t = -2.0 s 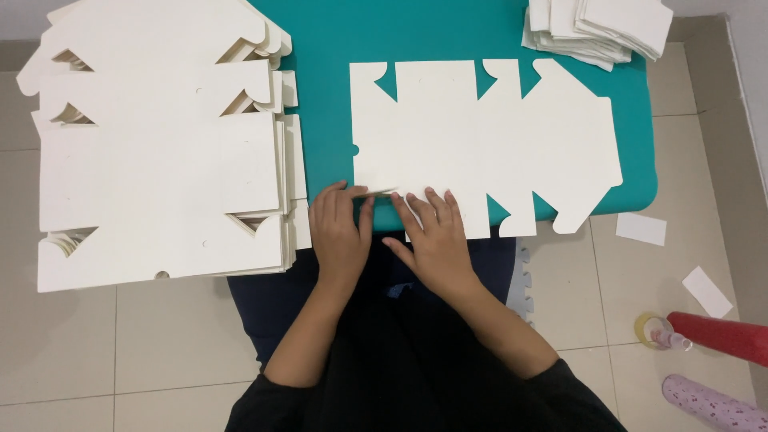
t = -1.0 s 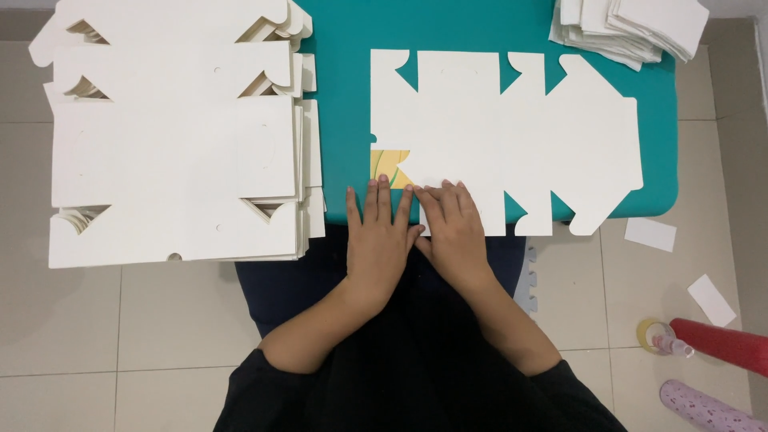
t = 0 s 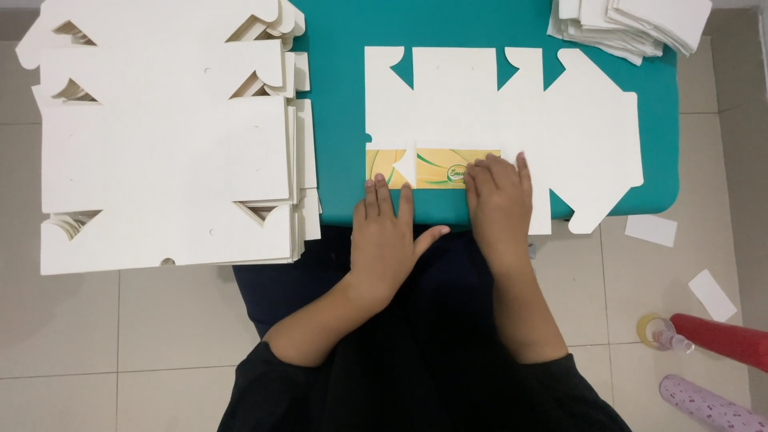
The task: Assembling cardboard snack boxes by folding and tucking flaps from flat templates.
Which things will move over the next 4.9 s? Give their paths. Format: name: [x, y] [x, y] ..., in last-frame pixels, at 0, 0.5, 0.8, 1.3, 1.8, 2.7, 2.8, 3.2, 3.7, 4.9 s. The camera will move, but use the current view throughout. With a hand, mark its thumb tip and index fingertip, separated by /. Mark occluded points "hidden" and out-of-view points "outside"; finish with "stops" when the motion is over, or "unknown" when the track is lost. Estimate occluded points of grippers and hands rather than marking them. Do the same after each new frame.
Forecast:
white and yellow cardboard snack box: [497, 137] [498, 134] [496, 136] [499, 133] [499, 132] [493, 128] [494, 127] [497, 129] [499, 125] [497, 120]
left hand: [448, 230]/[402, 185] [444, 232]/[417, 182] [435, 244]/[415, 183] [435, 244]/[414, 184] [440, 238]/[415, 184] [441, 237]/[410, 185] [442, 236]/[412, 185] [442, 234]/[413, 185] [445, 236]/[414, 183] [442, 220]/[417, 183]
right hand: [463, 176]/[469, 170] [486, 200]/[485, 188] [443, 207]/[440, 184] [504, 197]/[492, 192] [551, 210]/[563, 181] [497, 202]/[505, 175] [499, 199]/[526, 172] [507, 210]/[536, 179] [588, 229]/[594, 197] [596, 174]/[636, 163]

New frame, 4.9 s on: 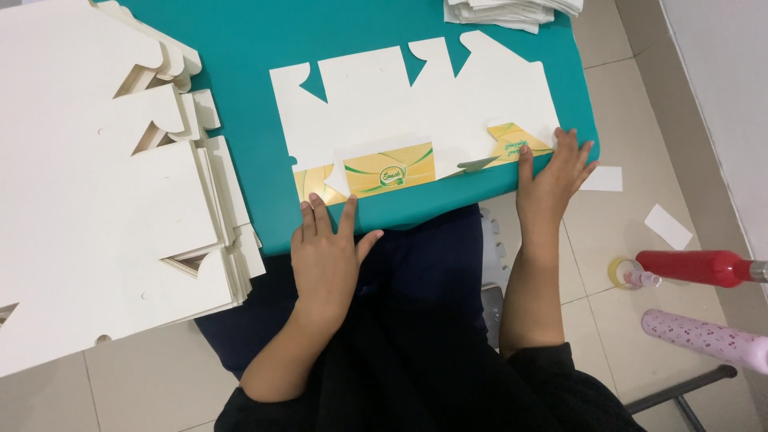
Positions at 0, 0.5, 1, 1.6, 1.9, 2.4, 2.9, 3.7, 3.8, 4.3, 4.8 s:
white and yellow cardboard snack box: [414, 119] [410, 120] [409, 122] [384, 166] [380, 197] [430, 221] [458, 189] [408, 157] [407, 155] [414, 156] [415, 153]
left hand: [382, 229]/[349, 198] [379, 229]/[347, 196] [376, 233]/[342, 197] [451, 330]/[447, 275] [439, 283]/[442, 263] [367, 283]/[375, 281] [311, 221]/[385, 213] [333, 231]/[289, 193] [332, 229]/[296, 194] [351, 221]/[313, 193] [345, 220]/[324, 189]
right hand: [523, 149]/[556, 131] [522, 144]/[541, 130] [529, 101]/[527, 70] [516, 190]/[523, 189] [521, 242]/[520, 218] [502, 285]/[491, 233] [415, 276]/[391, 260] [322, 192]/[314, 135] [314, 191]/[312, 176] [353, 223]/[334, 198] [342, 242]/[330, 197]

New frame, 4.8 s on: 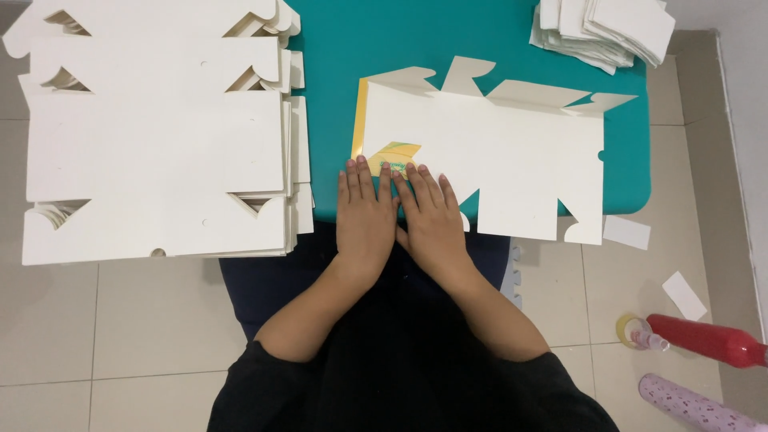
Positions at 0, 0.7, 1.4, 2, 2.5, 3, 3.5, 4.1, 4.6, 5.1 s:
white and yellow cardboard snack box: [482, 148] [483, 142] [485, 139] [488, 137] [488, 139] [483, 135] stops
left hand: [399, 197]/[386, 164] [409, 199]/[377, 165] [409, 199]/[377, 164] [442, 234]/[429, 172] [441, 227]/[448, 173] [444, 228]/[454, 172] [445, 228]/[461, 172] stops
right hand: [392, 217]/[395, 170] [463, 180]/[484, 153] [437, 197]/[449, 173] [435, 200]/[441, 172] [441, 214]/[457, 181] [530, 185]/[548, 168] [521, 179]/[530, 173] [530, 200]/[534, 189] [594, 208]/[656, 184] [612, 190]/[613, 189]

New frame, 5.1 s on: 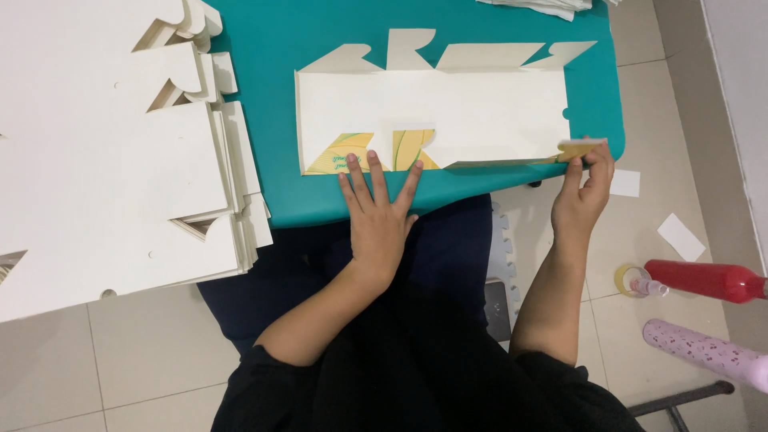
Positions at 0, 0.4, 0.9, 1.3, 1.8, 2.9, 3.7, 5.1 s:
white and yellow cardboard snack box: [436, 112] [440, 114] [432, 108] [378, 67] [377, 53] [366, 47] [367, 51] [401, 56]
left hand: [412, 216]/[419, 159] [413, 218]/[421, 163] [419, 218]/[405, 160] [436, 151]/[423, 92] [423, 100]/[413, 54] [420, 103]/[418, 70] [366, 102]/[362, 98] [420, 116]/[415, 113]
right hand: [577, 157]/[578, 156] [576, 170]/[572, 163] [547, 157]/[545, 140] [477, 112]/[473, 109] [472, 100]/[474, 84] [455, 100]/[454, 74] [453, 94]/[449, 68] [533, 85]/[533, 55]

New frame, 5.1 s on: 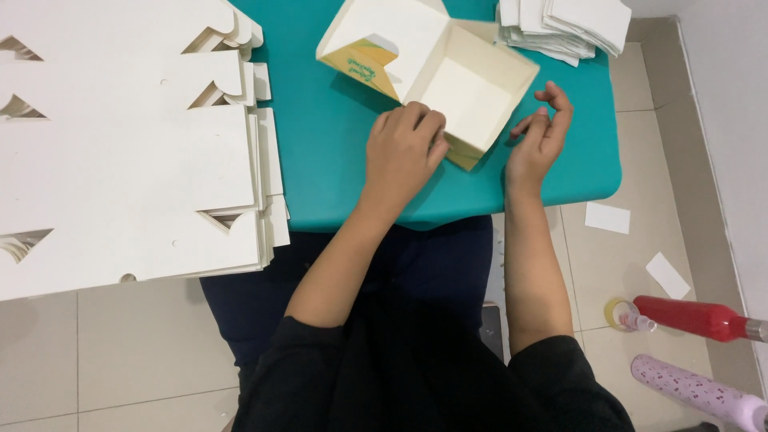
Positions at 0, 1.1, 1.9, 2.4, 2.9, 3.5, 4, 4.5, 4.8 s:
white and yellow cardboard snack box: [432, 74] [452, 78] [459, 78] [458, 79] [456, 79] [458, 79] [456, 81] [446, 87] [416, 78]
left hand: [445, 130]/[441, 127] [475, 201]/[461, 131] [432, 148]/[440, 129] [430, 146]/[437, 132] [416, 140]/[425, 121] [421, 140]/[427, 123] [439, 142]/[442, 132] [378, 120]/[365, 87] [384, 144]/[363, 111]
right hand: [548, 111]/[549, 84] [478, 131]/[472, 125] [456, 133]/[461, 119] [456, 135]/[446, 126] [455, 137]/[447, 127] [453, 140]/[446, 129] [452, 140]/[446, 128] [443, 155]/[462, 131] [446, 155]/[459, 103]

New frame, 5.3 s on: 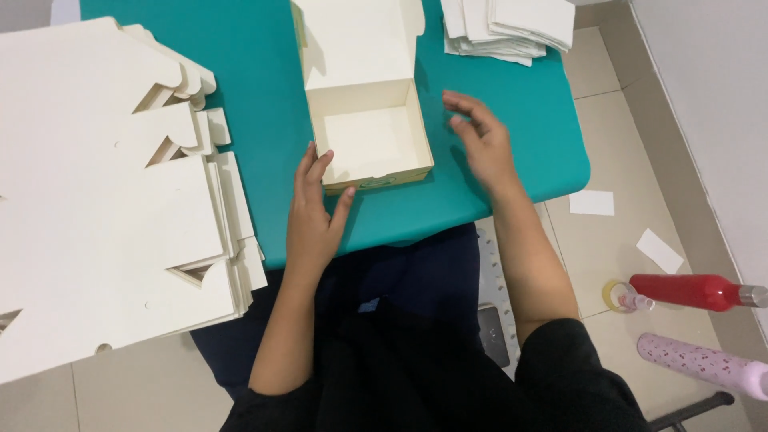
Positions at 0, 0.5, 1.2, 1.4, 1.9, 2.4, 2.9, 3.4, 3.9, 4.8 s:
white and yellow cardboard snack box: [365, 96] [365, 96] [365, 96] [365, 96] [365, 96] [370, 96] [367, 126] [370, 119] [371, 134] [370, 148]
folded white paper napkin: [533, 17] [541, 10] outside outside [325, 161] [323, 201] stops
left hand: [354, 188]/[329, 152] [359, 185]/[323, 143] [360, 187]/[325, 146] [357, 188]/[323, 145] [357, 186]/[316, 140] [344, 177]/[325, 135] [318, 126]/[310, 109] [321, 115]/[293, 71] [306, 134]/[287, 97] [314, 144]/[290, 109]
right hand: [455, 122]/[447, 100] [491, 31]/[510, 6] [561, 2]/outside [550, 20]/outside [363, 118]/[365, 124] [458, 29]/[409, 28] [433, 93]/[397, 53] [414, 120]/[413, 69] [418, 122]/[411, 80] [408, 134]/[419, 74]

